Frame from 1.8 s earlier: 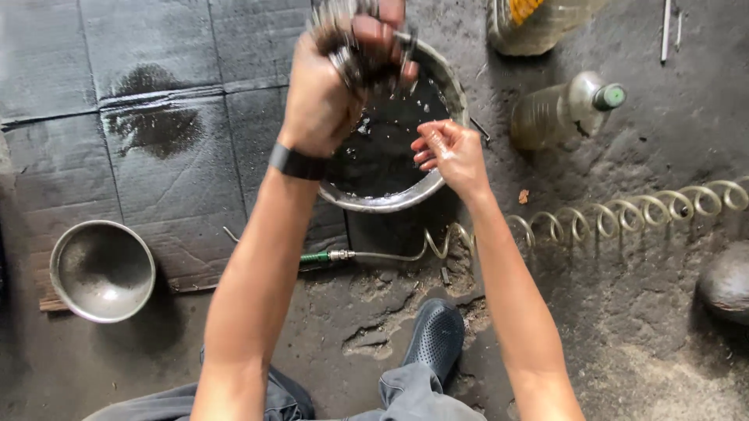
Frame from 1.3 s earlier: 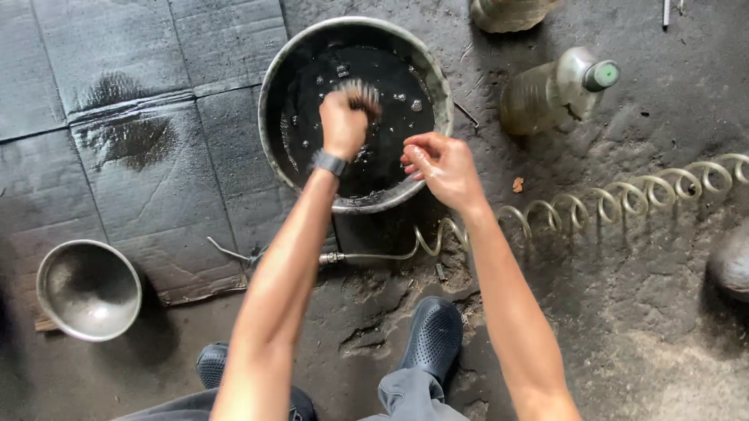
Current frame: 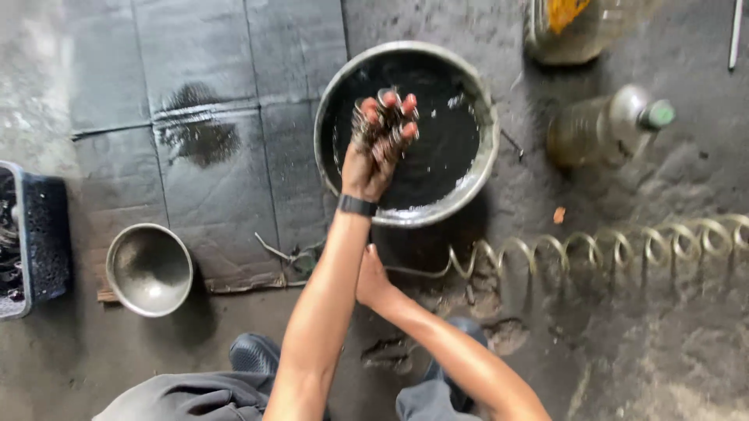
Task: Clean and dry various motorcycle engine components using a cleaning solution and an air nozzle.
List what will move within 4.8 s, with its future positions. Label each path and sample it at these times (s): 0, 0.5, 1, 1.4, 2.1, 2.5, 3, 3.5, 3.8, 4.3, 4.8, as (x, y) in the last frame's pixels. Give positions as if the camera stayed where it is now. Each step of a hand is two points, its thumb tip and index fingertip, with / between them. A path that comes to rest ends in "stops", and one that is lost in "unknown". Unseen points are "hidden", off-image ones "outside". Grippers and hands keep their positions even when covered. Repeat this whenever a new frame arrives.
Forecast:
bunch of metal springs: (383, 123) (409, 137) (261, 62) (316, 82) (333, 87) (330, 79) (323, 90) (308, 84) (309, 86) (326, 75) (329, 107)
green-handled air nozzle: (307, 260) (333, 289) (414, 228) (381, 159) (389, 147) (389, 169) (399, 168) (385, 174) (379, 160) (397, 142) (390, 142)
left hand: (373, 118)/(373, 111) (401, 149)/(414, 143) (251, 34)/(256, 22) (326, 69)/(327, 58) (345, 81)/(348, 66) (327, 66)/(327, 53) (313, 75)/(320, 63) (293, 62)/(303, 57) (304, 67)/(314, 58) (318, 104)/(323, 104) (321, 127)/(321, 131)
right hand: (341, 269)/(336, 254) (336, 301)/(338, 283) (396, 267)/(383, 237) (370, 180)/(394, 191) (380, 173)/(395, 192) (381, 192)/(398, 197) (395, 190)/(412, 200) (372, 198)/(392, 213) (370, 184)/(388, 201) (383, 173)/(397, 191) (383, 174)/(395, 189)

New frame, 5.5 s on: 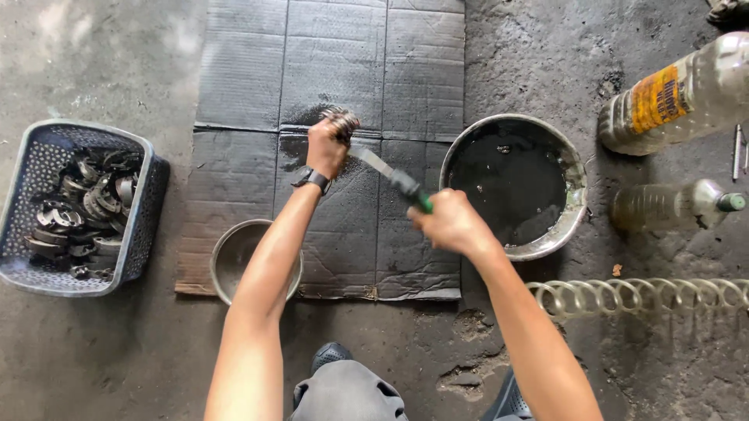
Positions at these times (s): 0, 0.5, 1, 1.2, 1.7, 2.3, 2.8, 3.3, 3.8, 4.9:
bunch of metal springs: (341, 123) (337, 123) (330, 129) (331, 127) (332, 121) (327, 126) (346, 135) (336, 131) (333, 140) (258, 256)
green-handled air nozzle: (411, 191) (399, 184) (405, 177) (414, 170) (410, 181) (395, 181) (407, 161) (413, 182) (404, 186) (416, 318)
left hand: (348, 128)/(360, 123) (333, 105)/(345, 102) (336, 118)/(340, 113) (330, 120)/(333, 112) (316, 107)/(325, 100) (318, 111)/(329, 107) (346, 147)/(346, 148) (340, 141)/(354, 129) (332, 131)/(331, 124) (334, 191)/(336, 174)
right hand: (411, 213)/(422, 227) (398, 210)/(407, 210) (406, 204)/(417, 218) (408, 197)/(416, 212) (397, 212)/(403, 217) (396, 215)/(410, 230) (407, 192)/(419, 205) (408, 215)/(426, 227) (401, 216)/(406, 219) (424, 318)/(410, 297)

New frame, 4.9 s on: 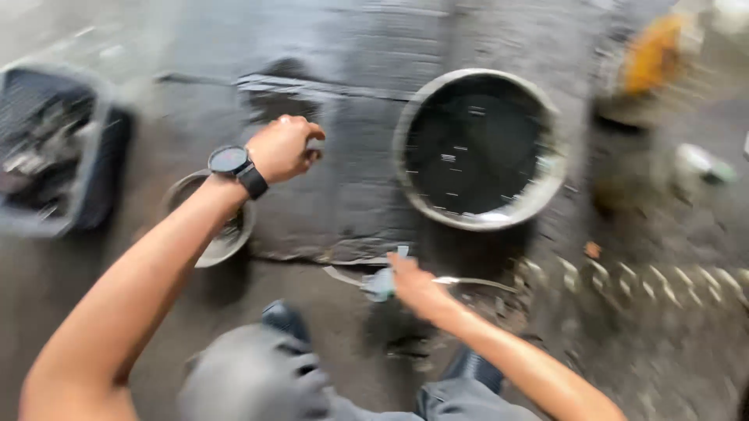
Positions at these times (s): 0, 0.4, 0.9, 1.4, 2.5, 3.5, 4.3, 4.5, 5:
green-handled air nozzle: (384, 283) (419, 264) stops
bunch of metal springs: hidden hidden hidden hidden (460, 178) (443, 163) (429, 156) (423, 157) (420, 158)
left hand: (318, 154)/(322, 137) (411, 174)/(414, 172) (410, 181)/(411, 176) (418, 180)/(419, 173) (465, 170)/(457, 171) (453, 162)/(457, 160) (416, 142)/(446, 146) (411, 146)/(434, 148) (422, 149)/(433, 149)
right hand: (411, 290)/(399, 268) (429, 208)/(429, 205) (431, 188)/(431, 167) (425, 189)/(425, 166) (472, 171)/(476, 167) (475, 167)/(477, 158) (459, 130)/(473, 107) (444, 161)/(450, 140) (474, 158)/(478, 145)

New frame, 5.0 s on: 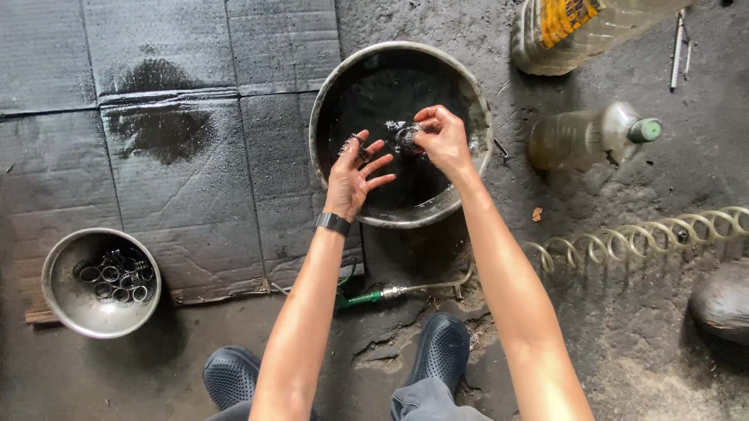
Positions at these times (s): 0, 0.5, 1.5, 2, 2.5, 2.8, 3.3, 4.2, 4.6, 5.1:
bunch of metal springs: (352, 149) (374, 140) (385, 133) (394, 134) (388, 137) (388, 145) (386, 135) (374, 136) (385, 151) (356, 134)
left hand: (351, 140)/(366, 132) (402, 147)/(395, 132) (380, 127)/(392, 117) (403, 144)/(402, 121) (408, 147)/(399, 126) (378, 144)/(388, 126) (358, 131)/(389, 115) (335, 126)/(380, 110) (376, 133)/(403, 137) (351, 127)/(364, 118)
right hand: (414, 134)/(416, 119) (415, 143)/(408, 131) (406, 131)/(420, 107) (432, 116)/(417, 122) (415, 134)/(414, 131) (414, 148)/(409, 137) (444, 134)/(441, 133) (423, 156)/(421, 145) (404, 137)/(407, 124) (420, 164)/(414, 152)

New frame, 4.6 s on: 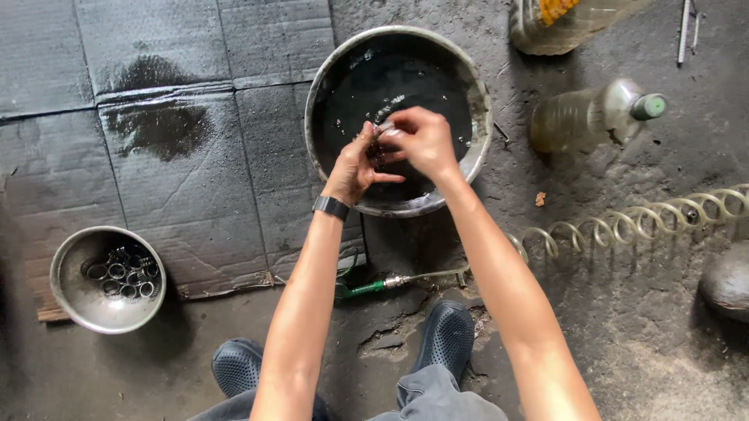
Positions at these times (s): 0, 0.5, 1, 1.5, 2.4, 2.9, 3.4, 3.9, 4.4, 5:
bunch of metal springs: (374, 140) (344, 124) (361, 127) (368, 132) (358, 130) (367, 136) (351, 125) (360, 131) (377, 131) (365, 128)
left hand: (363, 122)/(393, 125) (338, 117)/(352, 107) (342, 121)/(360, 108) (347, 123)/(365, 110) (328, 122)/(353, 108) (340, 125)/(366, 115) (348, 117)/(355, 103) (379, 133)/(379, 120) (387, 136)/(390, 118) (384, 127)/(383, 113)
right hand: (393, 125)/(396, 112) (414, 153)/(408, 141) (422, 122)/(423, 126) (406, 122)/(411, 108) (398, 159)/(391, 144) (392, 129)/(397, 119) (402, 168)/(398, 156) (410, 128)/(414, 121) (391, 139)/(396, 129) (406, 157)/(408, 142)

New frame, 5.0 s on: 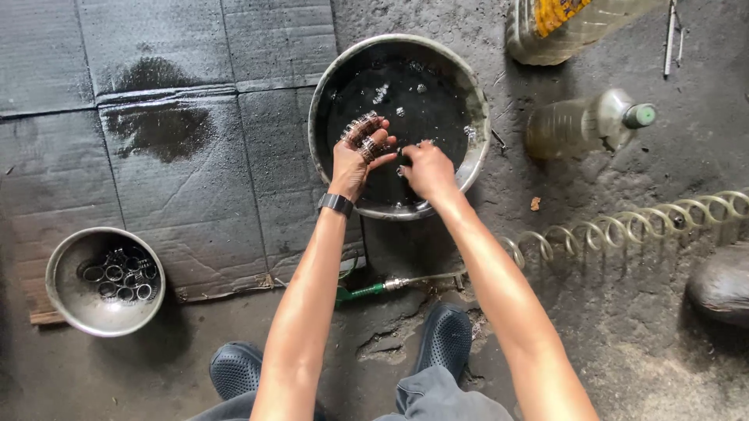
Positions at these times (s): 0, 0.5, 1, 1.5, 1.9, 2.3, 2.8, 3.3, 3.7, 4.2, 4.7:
bunch of metal springs: (364, 134) (364, 139) (376, 141) (377, 147) (356, 125) (343, 121) (354, 132) (348, 132) (349, 130) (355, 132) (360, 131)
left hand: (383, 134)/(382, 120) (385, 136)/(383, 128) (388, 141)/(391, 128) (391, 148)/(391, 135) (328, 118)/(363, 102) (315, 114)/(343, 97) (334, 119)/(365, 106) (324, 120)/(352, 108) (322, 120)/(351, 107) (329, 118)/(359, 107) (367, 125)/(363, 113)
right hand: (403, 163)/(405, 149) (416, 122)/(418, 117) (408, 127)/(405, 133) (398, 138)/(395, 139) (407, 160)/(406, 144) (415, 161)/(409, 143) (398, 147)/(398, 142) (402, 148)/(401, 140) (398, 139)/(396, 132) (392, 137)/(398, 128) (410, 135)/(404, 137)

